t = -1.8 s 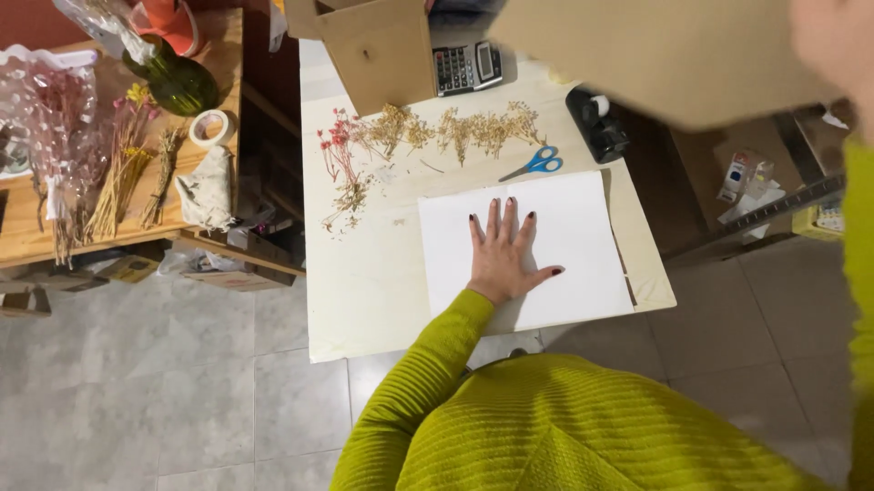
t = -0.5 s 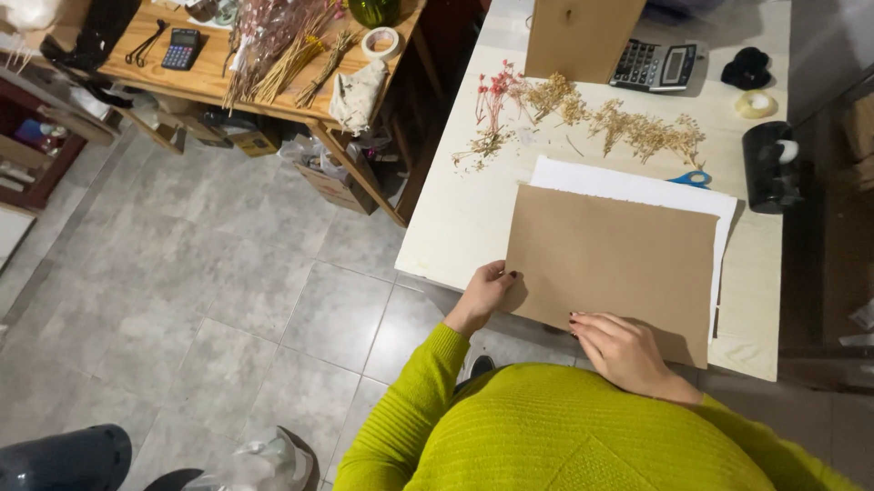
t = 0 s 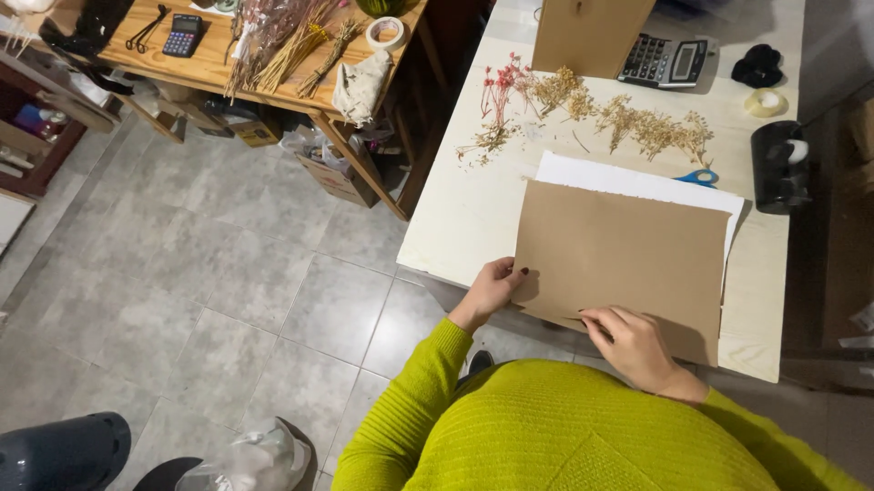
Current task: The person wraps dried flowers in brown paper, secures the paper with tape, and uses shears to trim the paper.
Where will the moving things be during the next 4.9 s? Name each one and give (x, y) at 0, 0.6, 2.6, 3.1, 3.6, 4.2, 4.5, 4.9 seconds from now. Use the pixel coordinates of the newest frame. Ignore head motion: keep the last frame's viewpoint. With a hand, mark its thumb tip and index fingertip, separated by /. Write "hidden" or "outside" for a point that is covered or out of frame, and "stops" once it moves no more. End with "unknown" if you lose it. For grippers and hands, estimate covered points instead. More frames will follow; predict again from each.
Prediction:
stack of brown paper: (621, 266) (620, 270) (620, 270) (620, 270) (620, 275) (620, 299) stops
large brown paper sheet: hidden (612, 270) hidden (726, 170) (616, 267) (626, 233) (655, 180) (658, 161)
left hand: (522, 272)/(528, 268) (489, 273)/(491, 267) (548, 235)/(536, 200) (493, 327)/(502, 314) (494, 325)/(509, 316) (535, 287)/(528, 274) (558, 255)/(529, 215) (558, 256)/(528, 215)

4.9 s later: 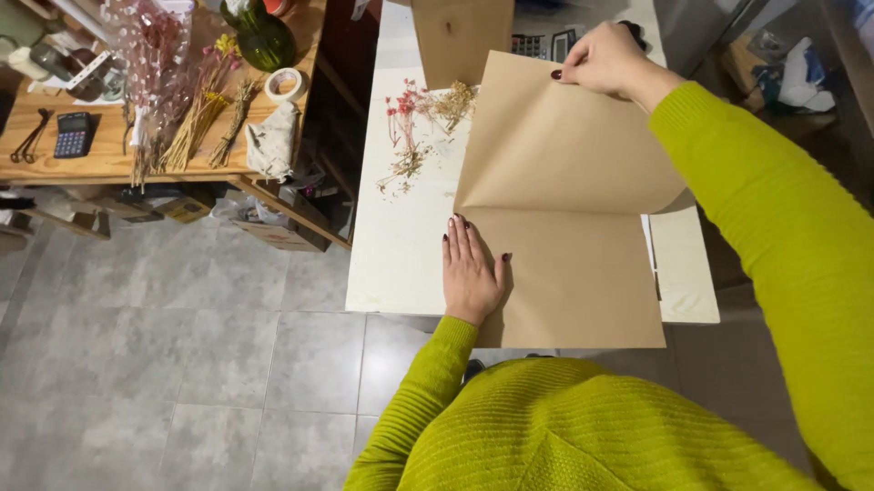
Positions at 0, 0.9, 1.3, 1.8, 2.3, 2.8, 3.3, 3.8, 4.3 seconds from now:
stack of brown paper: (567, 278) (567, 278) (547, 261) (550, 282) (550, 282) (562, 278) (562, 275) (572, 284) (571, 273)
large brown paper sheet: (567, 143) (564, 135) (570, 155) (579, 190) (590, 233) (573, 264) (564, 266) (569, 180) (600, 140)
left hand: (502, 254)/(464, 223) (505, 251)/(466, 219) (504, 252)/(467, 219) (499, 249)/(462, 219) (473, 358)/(484, 313) (459, 334)/(468, 329) (473, 327)/(465, 324) (479, 248)/(468, 223) (518, 240)/(478, 204)
right hand: (559, 79)/(569, 74) (518, 65)/(534, 63) unknown

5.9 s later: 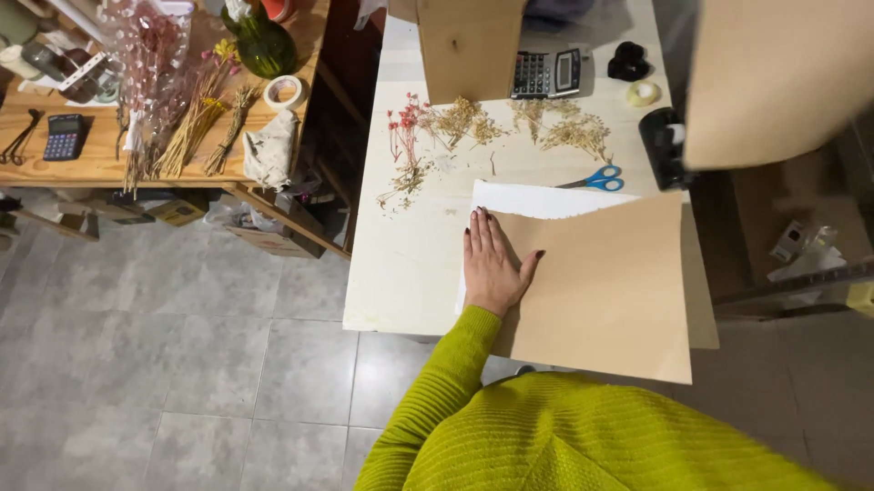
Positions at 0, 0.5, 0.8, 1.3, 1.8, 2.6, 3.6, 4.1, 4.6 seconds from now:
stack of brown paper: (590, 286) (626, 339) (626, 339) (638, 342) (687, 346) (579, 318) (644, 338) (616, 323) (630, 301)
large brown paper sheet: hidden hidden (619, 247) (565, 282) hidden hidden hidden hidden hidden
left hand: (540, 249)/(486, 214) (527, 240)/(477, 211) (498, 232)/(468, 214) (477, 261)/(464, 241) (508, 276)/(480, 242) (526, 279)/(478, 245) (539, 289)/(535, 268) (508, 286)/(506, 278) (504, 285)/(482, 277)

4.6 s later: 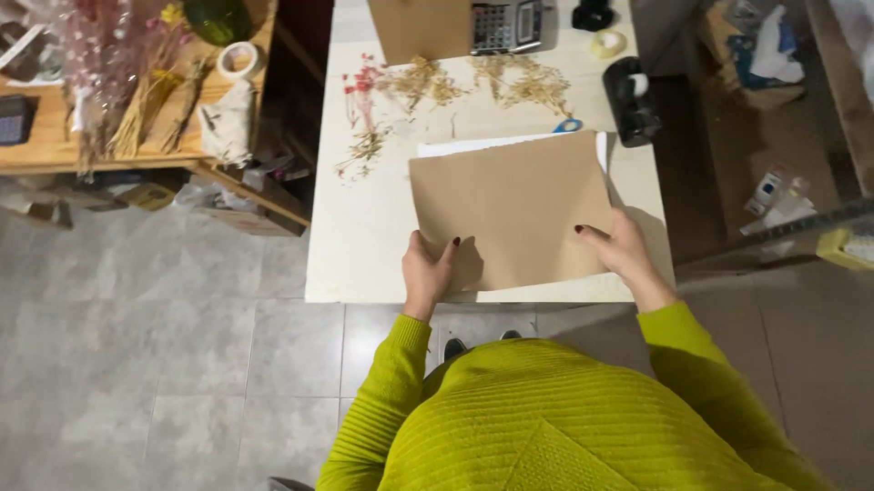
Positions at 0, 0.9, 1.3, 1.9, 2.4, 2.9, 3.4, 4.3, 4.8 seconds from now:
blue-handled scissors: (567, 125) (567, 125) (555, 136) (545, 187) (524, 237) (531, 235) (554, 329) (531, 312) (531, 314)
left hand: (456, 242)/(435, 235) (446, 246)/(430, 239) (444, 251)/(428, 246) (443, 250)/(426, 243) (439, 254)/(439, 248) (504, 271)/(506, 271) (504, 271)/(505, 269) (501, 271)/(505, 269) (510, 271)/(511, 268)
right hand: (581, 229)/(590, 211) (598, 154)/(596, 153) (561, 132)/(553, 132) (571, 190)/(573, 187) (530, 255)/(548, 252) (537, 251)/(546, 247) (554, 337)/(550, 352) (531, 320)/(524, 337) (526, 324)/(523, 341)

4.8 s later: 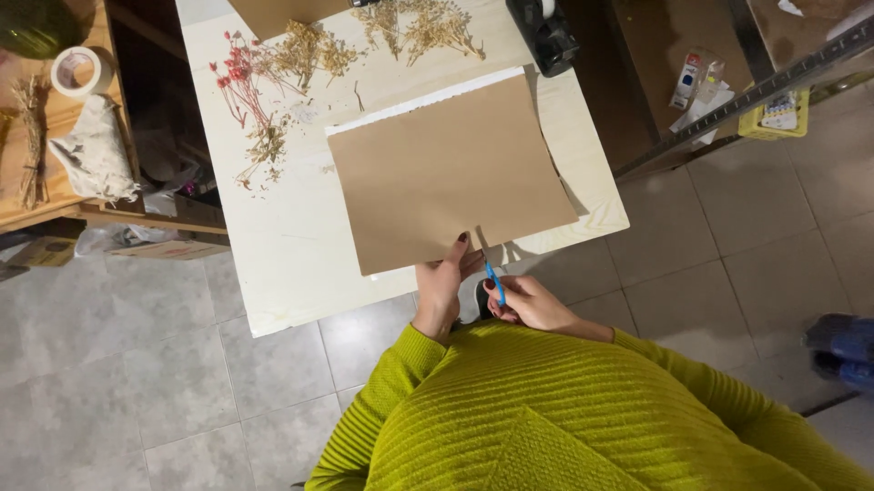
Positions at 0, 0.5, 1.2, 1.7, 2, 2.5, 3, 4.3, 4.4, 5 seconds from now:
blue-handled scissors: (492, 276) (494, 269) (495, 268) (499, 260) (498, 247) (499, 242) (496, 231) (492, 182) (493, 186) (495, 163)
stack of brown paper: (447, 175) (459, 185) (463, 194) (464, 198) (466, 200) (466, 203) (467, 202) (438, 203) stops
left hand: (460, 238)/(461, 234) (468, 246)/(465, 241) (473, 253)/(468, 245) (474, 256)/(470, 249) (479, 261)/(473, 248) (484, 264)/(477, 250) (487, 264)/(476, 246) (497, 270)/(488, 257) (497, 270)/(490, 258) (499, 272)/(494, 266)
right hand: (489, 287)/(490, 304) (491, 278)/(490, 297) (499, 270)/(497, 301) (501, 248)/(502, 292) (496, 243)/(510, 287) (495, 244)/(500, 272) (490, 233)/(499, 256) (487, 189)/(494, 212) (486, 189)/(494, 212) (487, 169)/(498, 190)

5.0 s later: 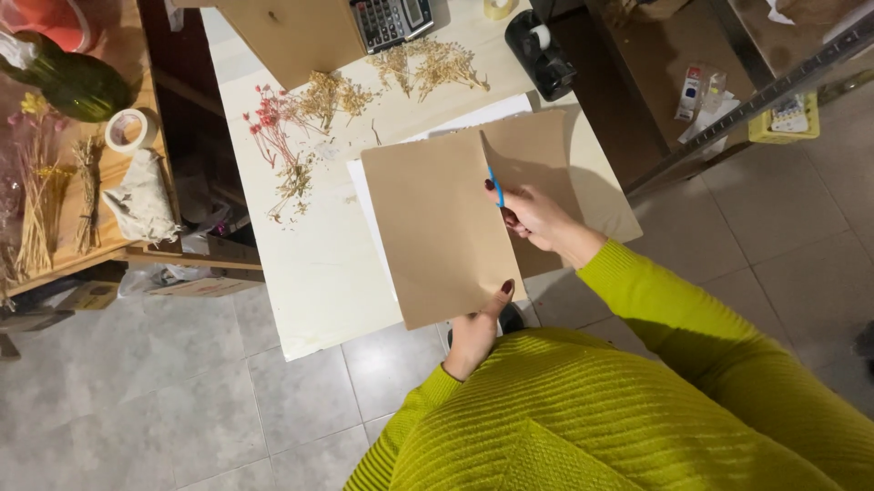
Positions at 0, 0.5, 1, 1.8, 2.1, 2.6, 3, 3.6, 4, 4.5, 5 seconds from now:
blue-handled scissors: (494, 183) (490, 160) (524, 162) (440, 89) stops
stack of brown paper: (441, 226) (439, 227) (423, 201) (410, 210) (408, 193) (402, 189) (401, 207) (409, 199) (414, 248) stops
brown paper half-sheet: hidden hidden hidden hidden hidden (405, 198) (407, 198) (418, 214) (418, 160) (424, 132) (443, 121)
left hand: (508, 287)/(503, 282) (504, 286)/(499, 280) (475, 257)/(485, 249) (468, 257)/(472, 255) (465, 265)/(465, 267) (451, 273)/(447, 264) (389, 260)/(378, 252) (392, 226)/(396, 223) (347, 202)/(385, 177) (401, 189)/(382, 172) (356, 195)/(363, 191)
right hand: (490, 188)/(502, 207) (487, 168)/(496, 185) (520, 183)/(520, 157) (429, 185)/(427, 171) (424, 266)/(420, 258) (423, 249)/(427, 247) (454, 168)/(460, 166) (440, 280)/(426, 270) (478, 175)/(470, 163) (511, 119)/(506, 113) (524, 127)/(523, 124)

